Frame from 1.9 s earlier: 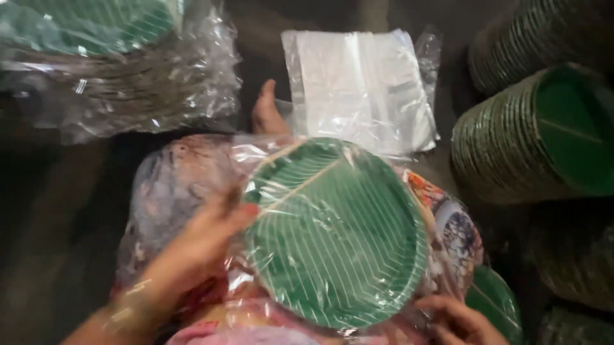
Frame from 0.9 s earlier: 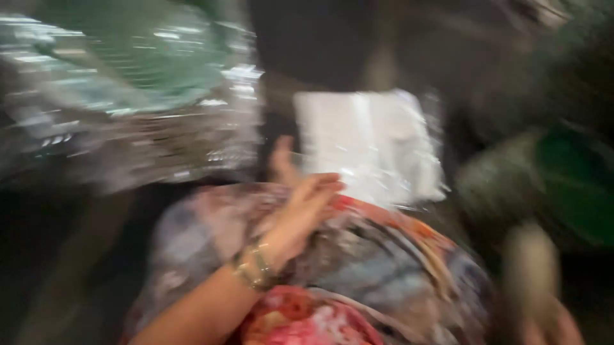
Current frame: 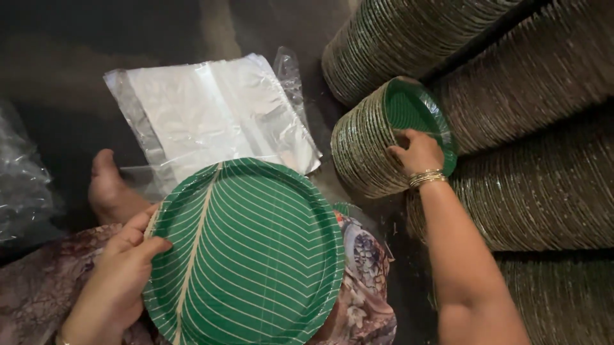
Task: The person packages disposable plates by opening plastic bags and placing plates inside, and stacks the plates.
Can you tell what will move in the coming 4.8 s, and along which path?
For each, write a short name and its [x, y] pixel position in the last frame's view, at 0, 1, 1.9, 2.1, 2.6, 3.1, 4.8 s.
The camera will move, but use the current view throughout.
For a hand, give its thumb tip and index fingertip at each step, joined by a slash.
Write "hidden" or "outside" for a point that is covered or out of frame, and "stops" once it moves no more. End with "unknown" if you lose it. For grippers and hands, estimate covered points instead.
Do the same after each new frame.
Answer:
bunch of green leaf-print plates: [245, 254] [252, 261] outside outside outside outside [9, 339]
few green paper plates: [420, 125] [355, 146] hidden hidden hidden hidden hidden
left hand: [168, 242]/[174, 208] [180, 249]/[192, 205] outside outside outside outside [203, 109]/[209, 99]
right hand: [390, 149]/[401, 135] [391, 198]/[396, 183] [307, 331]/[333, 328] [310, 343]/[338, 338] [336, 342]/outside [353, 339]/[334, 338] [355, 309]/[324, 263]

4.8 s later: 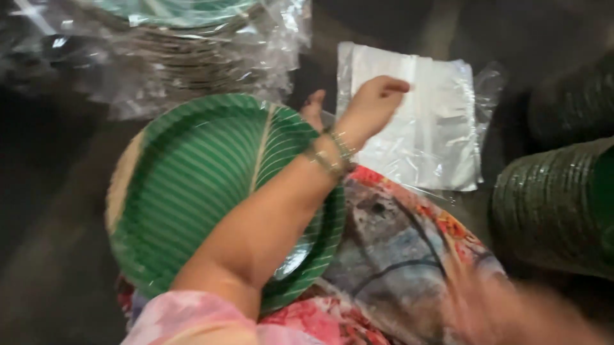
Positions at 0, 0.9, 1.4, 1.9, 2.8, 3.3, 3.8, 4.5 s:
bunch of green leaf-print plates: [225, 201] [225, 201] [225, 201] [225, 201] [225, 201] [225, 201] [225, 201] [265, 198]
clear plastic bag: [413, 120] [497, 146] [460, 156] [441, 182] [438, 178] [432, 141] [362, 108] [270, 120]
left hand: [400, 93]/[408, 87] [388, 139]/[392, 106] [410, 122]/[416, 115] [432, 155]/[438, 151] [425, 144]/[414, 141] [379, 96]/[390, 73] [282, 68]/[297, 73] [175, 165]/[204, 141]
right hand: [564, 326]/[536, 265] [595, 172]/outside [503, 157]/[558, 133] [457, 159]/[472, 150] [457, 160]/[483, 145] [490, 167]/[504, 127] [438, 160]/[432, 112] [363, 172]/[335, 154]

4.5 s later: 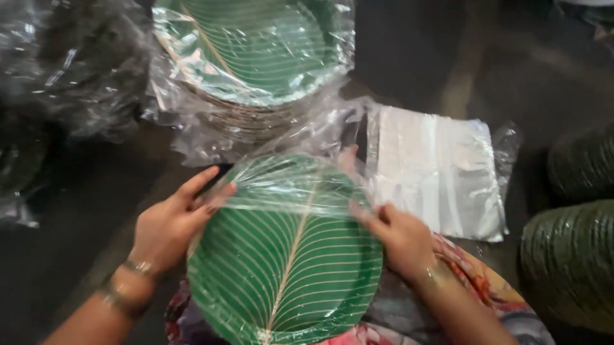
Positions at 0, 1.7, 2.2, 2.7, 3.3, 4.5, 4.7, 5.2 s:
bunch of green leaf-print plates: [286, 251] outside [291, 31] [279, 53] [264, 81] stops
clear plastic bag: [293, 177] outside [302, 35] [287, 56] [269, 83] stops
bunch of green leaf-print plates: hidden hidden outside outside [515, 305] [374, 242] [378, 250] [372, 254]
left hand: [206, 217]/[234, 196] [277, 44]/outside [325, 57]/[319, 33] [241, 226]/[252, 214] outside/[495, 288] [311, 224]/[315, 201] [316, 229]/[324, 207] [311, 229]/[314, 206]

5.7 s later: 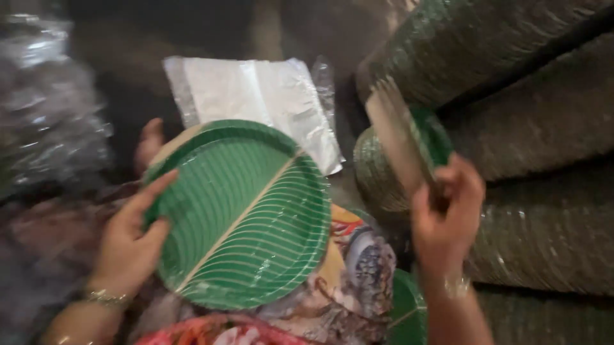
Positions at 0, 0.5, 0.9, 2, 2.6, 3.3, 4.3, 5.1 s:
bunch of green leaf-print plates: [240, 215] [255, 220] [312, 263] [329, 278] [258, 230] [184, 281] [248, 300] [123, 215]
left hand: [166, 222]/[172, 173] [178, 272]/[185, 201] outside/[284, 278] outside/[286, 286] [192, 292]/[167, 218] outside/[76, 242] outside/[152, 266] outside
right hand: [421, 187]/[451, 164] [280, 328]/[263, 294] [334, 289]/[372, 283] [347, 280]/[363, 291] [314, 263]/[355, 244] [303, 260]/[315, 234] [326, 304]/[360, 316] [401, 203]/[427, 189]

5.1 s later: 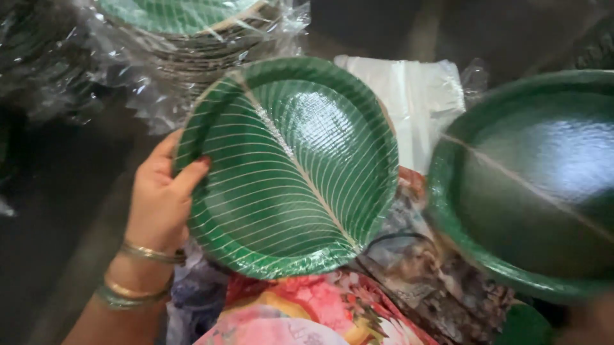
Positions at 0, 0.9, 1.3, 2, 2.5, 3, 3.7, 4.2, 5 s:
bunch of green leaf-print plates: [288, 168] [235, 178] stops
clear plastic bag: hidden [406, 125] [394, 117] [401, 136] [412, 141] [411, 141] [403, 145] [402, 143] [380, 135]
left hand: [209, 162]/[206, 127] [259, 134]/[255, 92] [383, 120]/[385, 115] [384, 126]/[395, 119] [409, 145]/[412, 137] [410, 140]/[412, 132] [401, 129]/[405, 129] [392, 118]/[386, 121] [403, 112]/[410, 112]
right hand: [533, 231]/[573, 222] [400, 152]/[408, 148] [385, 166]/[391, 165] [409, 149]/[412, 159] [420, 152]/[429, 142] [431, 135]/[432, 136] [412, 147]/[412, 148] [401, 154]/[410, 148] [374, 155]/[376, 144]

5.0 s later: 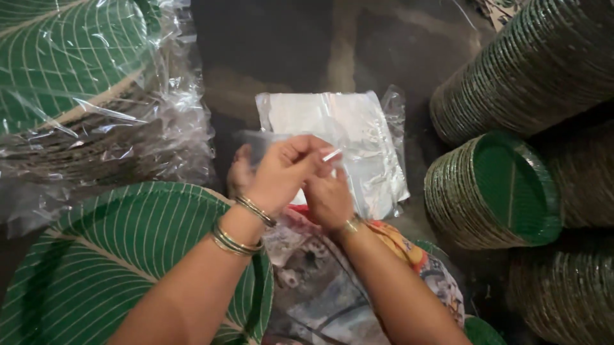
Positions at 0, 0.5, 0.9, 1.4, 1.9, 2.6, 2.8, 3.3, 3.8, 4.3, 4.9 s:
bunch of green leaf-print plates: [136, 273] [136, 273] [136, 273] [136, 273] [136, 273] [136, 273] [136, 273] [136, 273] [136, 273] [136, 273] [181, 279]
clear plastic bag: [307, 172] [314, 175] [320, 188] [320, 200] [326, 202] [329, 209] [333, 202] [347, 183] [338, 173] [132, 141] [187, 263]
left hand: [321, 152]/[329, 149] [316, 141]/[326, 143] [314, 146]/[320, 141] [357, 184]/[343, 194] [356, 182]/[343, 191] [345, 193]/[328, 190] [331, 169]/[326, 163] [278, 156]/[280, 136] [252, 145]/[276, 147] outside/[25, 130] outside/[86, 326]
right hand: [309, 188]/[309, 177] [315, 185]/[321, 177] [314, 223]/[310, 214] [374, 183]/[369, 196] [380, 176]/[372, 185] [355, 189]/[361, 168] [357, 183]/[360, 176] [430, 172]/[414, 142] [428, 169]/[415, 159] [260, 136]/[226, 111] [322, 307]/[303, 294]

